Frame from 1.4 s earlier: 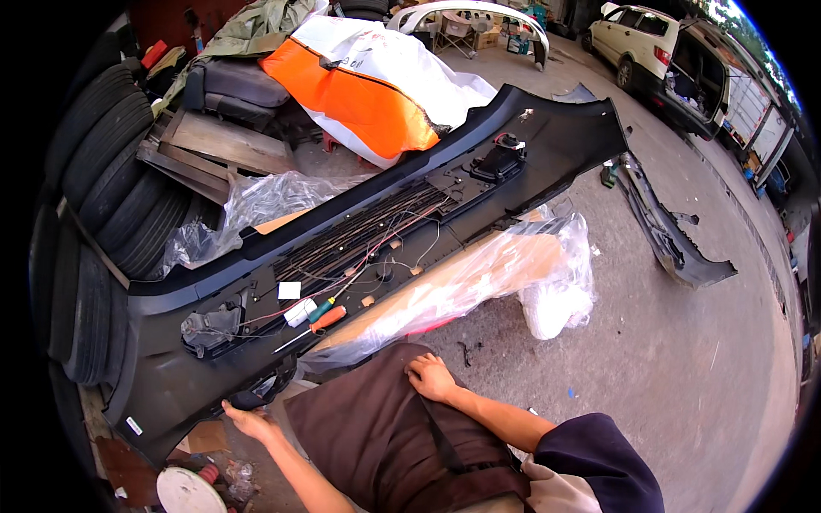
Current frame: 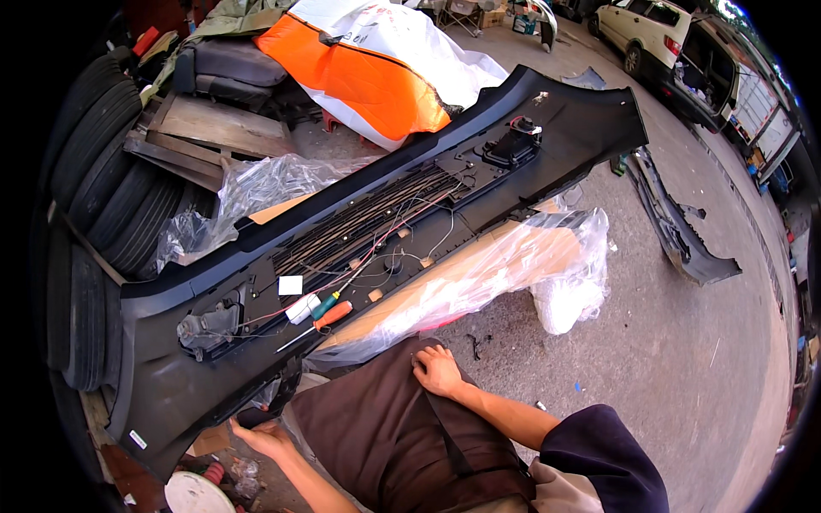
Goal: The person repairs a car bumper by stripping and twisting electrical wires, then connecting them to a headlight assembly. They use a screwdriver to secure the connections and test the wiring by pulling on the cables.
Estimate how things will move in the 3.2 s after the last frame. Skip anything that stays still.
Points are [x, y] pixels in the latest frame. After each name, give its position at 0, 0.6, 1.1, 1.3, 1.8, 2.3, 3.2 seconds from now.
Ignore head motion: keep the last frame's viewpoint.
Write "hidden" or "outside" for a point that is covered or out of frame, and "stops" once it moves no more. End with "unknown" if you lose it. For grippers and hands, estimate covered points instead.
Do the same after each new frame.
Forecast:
black car bumper: [369, 244] [370, 243] [369, 243] [370, 243] [369, 243] [369, 243] [328, 268]

